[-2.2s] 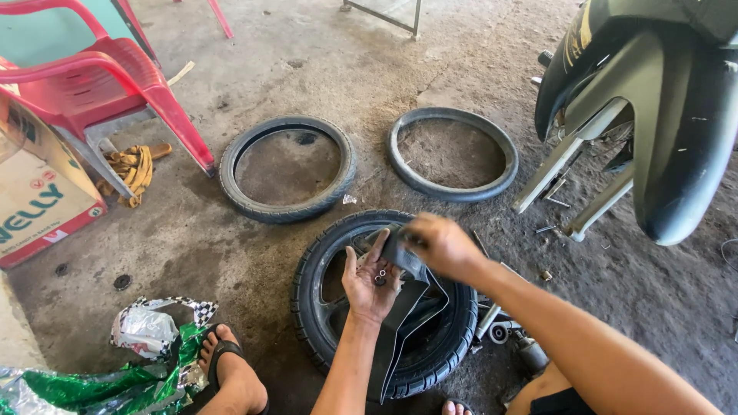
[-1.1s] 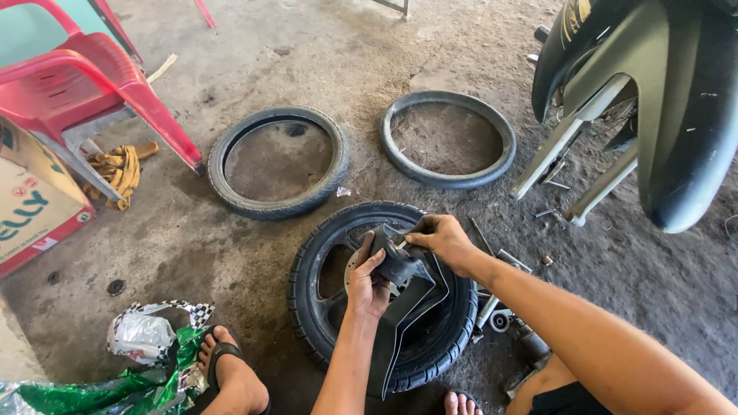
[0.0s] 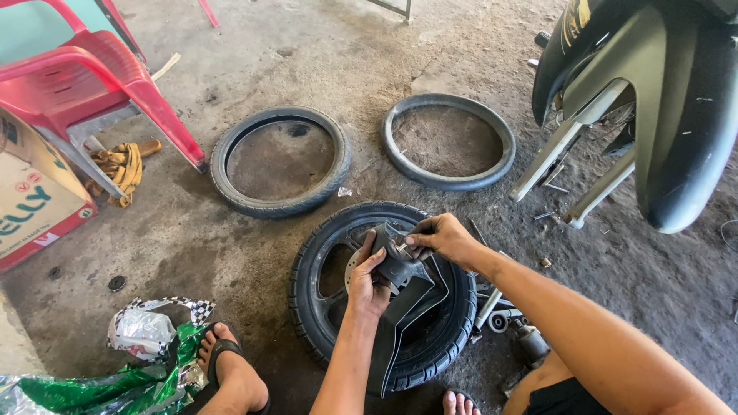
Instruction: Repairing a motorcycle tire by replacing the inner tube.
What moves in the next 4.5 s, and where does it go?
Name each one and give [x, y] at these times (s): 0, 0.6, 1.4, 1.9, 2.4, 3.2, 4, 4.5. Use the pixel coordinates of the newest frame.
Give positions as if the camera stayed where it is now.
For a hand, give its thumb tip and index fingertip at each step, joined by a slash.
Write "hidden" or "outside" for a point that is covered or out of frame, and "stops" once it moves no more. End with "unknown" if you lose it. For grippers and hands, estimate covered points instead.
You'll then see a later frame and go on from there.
right hand: [409, 240]/[408, 240] [413, 221]/[413, 248] [411, 230]/[424, 245] [410, 229]/[413, 234] [411, 226]/[410, 241] [407, 230]/[413, 244] [403, 233]/[401, 242] [401, 253]/[400, 244]

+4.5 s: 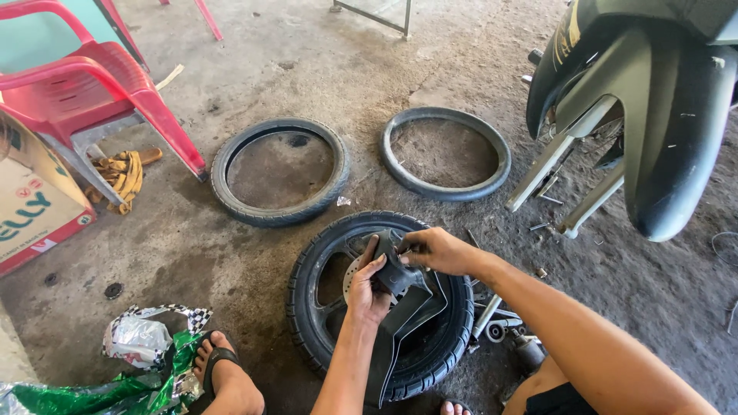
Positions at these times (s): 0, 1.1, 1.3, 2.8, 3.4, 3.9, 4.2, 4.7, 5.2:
black deflated inner tube: [401, 304] [402, 302] [403, 303] [398, 313] [393, 320] [397, 319] [396, 313] [400, 304] [393, 297]
left hand: [383, 257]/[378, 236] [378, 257]/[376, 237] [380, 257]/[377, 237] [340, 247]/[387, 234] [343, 249]/[388, 231] [346, 251]/[380, 230] [373, 259]/[365, 243] [366, 273]/[361, 265] [354, 276]/[356, 273]
right hand: [400, 260]/[399, 251] [397, 262]/[395, 251] [397, 262]/[395, 257] [386, 278]/[383, 264] [382, 291]/[380, 281] [381, 292]/[371, 278] [398, 265]/[397, 240] [543, 292]/[548, 277] [541, 321]/[546, 318]

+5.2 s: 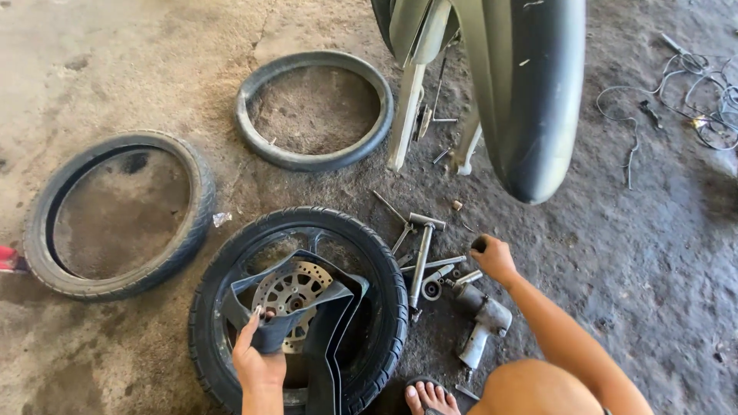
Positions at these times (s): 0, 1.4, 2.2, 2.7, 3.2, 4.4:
black deflated inner tube: [309, 314] [313, 320] [326, 314] stops
metal T-handle socket wrench: [422, 255] [422, 255] [422, 255] [422, 255] [429, 254] [475, 231]
left hand: [251, 317]/[255, 310] [275, 319]/[279, 308] [296, 308]/[308, 296] [277, 309]/[289, 298] [292, 308]/[294, 293] [297, 307]/[301, 294]
right hand: [470, 251]/[474, 245] [433, 261]/[435, 258] [393, 331]/[391, 320] [417, 301]/[426, 296] [417, 302]/[429, 300] [529, 249]/[527, 247]

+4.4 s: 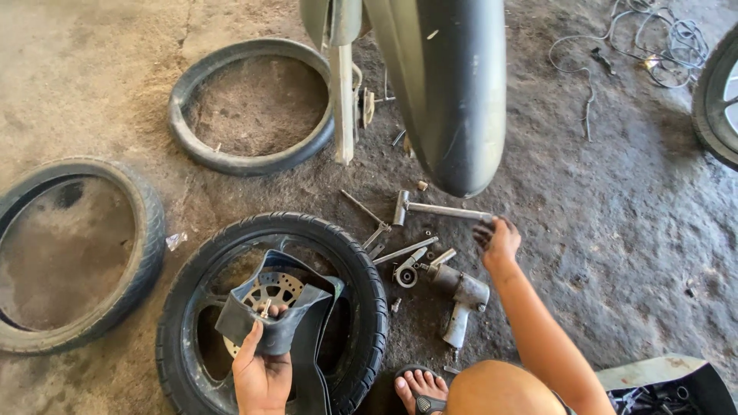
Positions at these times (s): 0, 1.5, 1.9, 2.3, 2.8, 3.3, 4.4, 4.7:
black deflated inner tube: [288, 319] [261, 359] [270, 370] [252, 381] [256, 389] [245, 366] [235, 392] [238, 382]
small silver spanner: [375, 235] [325, 238] [193, 342] [220, 326] [236, 271] [207, 319] [231, 322] [223, 337]
metal T-handle socket wrench: [438, 210] hidden hidden hidden hidden [400, 274] stops
left hand: [255, 323]/[260, 307] [223, 331]/[233, 303] [172, 331]/[198, 330] [189, 324]/[222, 334] [221, 322]/[253, 320] [156, 333]/[194, 313] [172, 344]/[205, 330] [151, 346]/[189, 328]
right hand: [493, 219]/[491, 218] [324, 268]/[318, 255] [186, 370]/[181, 343] [219, 339]/[208, 326] [242, 329]/[217, 299] [194, 339]/[211, 316] [228, 335]/[247, 315] [220, 340]/[239, 351]

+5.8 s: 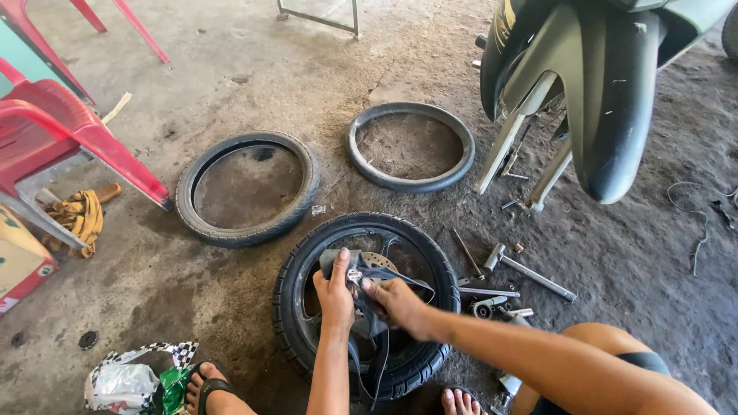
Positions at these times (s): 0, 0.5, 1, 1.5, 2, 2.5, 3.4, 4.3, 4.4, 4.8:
black deflated inner tube: [367, 314] [364, 322] [364, 331] [368, 313] [369, 323] [367, 314] [368, 329] [362, 320] [357, 330] [360, 305]
small silver spanner: [369, 282] [386, 269] [381, 269] [357, 271] [378, 268] [358, 287] [384, 271] [358, 285] [363, 275] [451, 226]
left hand: [340, 252]/[348, 264] [367, 261]/[369, 276] [373, 272]/[375, 286] [328, 249]/[341, 264] [351, 250]/[366, 266] [331, 256]/[344, 266] [370, 261]/[375, 273] [342, 259]/[343, 270] [349, 265]/[348, 276] [354, 278]/[353, 263]
right hand: [364, 285]/[368, 301] [384, 277]/[397, 265] [377, 275]/[379, 266] [364, 279]/[374, 268] [374, 277]/[382, 272] [356, 284]/[362, 297] [381, 283]/[392, 267] [355, 287]/[368, 287] [362, 288]/[380, 280] [465, 240]/[468, 237]

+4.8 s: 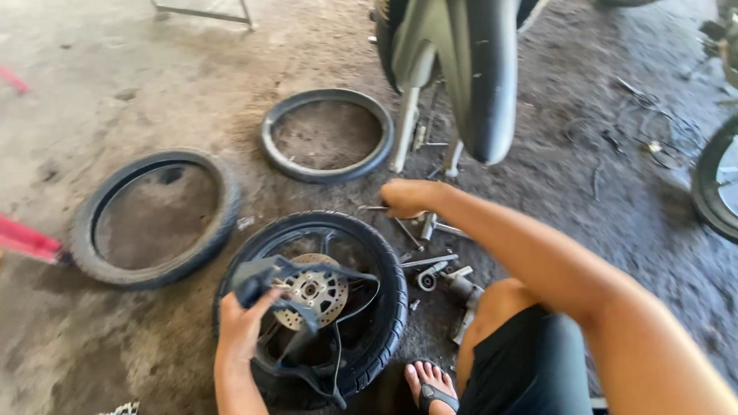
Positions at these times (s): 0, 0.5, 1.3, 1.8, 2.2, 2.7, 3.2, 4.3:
black deflated inner tube: [291, 317] [318, 285] [360, 279] [355, 278] [330, 284] [325, 305] [290, 318] [299, 313]
small silver spanner: [378, 209] [474, 242] [465, 233] stops
yellow coiled air hose with chuck: hidden outside outside outside [517, 399] [434, 306] [343, 344] [346, 392]
left hand: [278, 291]/[274, 275] [310, 279]/[309, 267] [385, 305]/[378, 300] [363, 296]/[360, 286] [331, 279]/[320, 264] [324, 257]/[307, 242] [278, 272]/[257, 259] [302, 284]/[303, 276]
right hand: [390, 221]/[394, 217] [464, 254]/[464, 249] [396, 323]/[405, 314] [496, 357]/[497, 353] [505, 356]/[512, 347] [354, 262]/[340, 236] [297, 277]/[292, 254] [297, 362]/[297, 345]

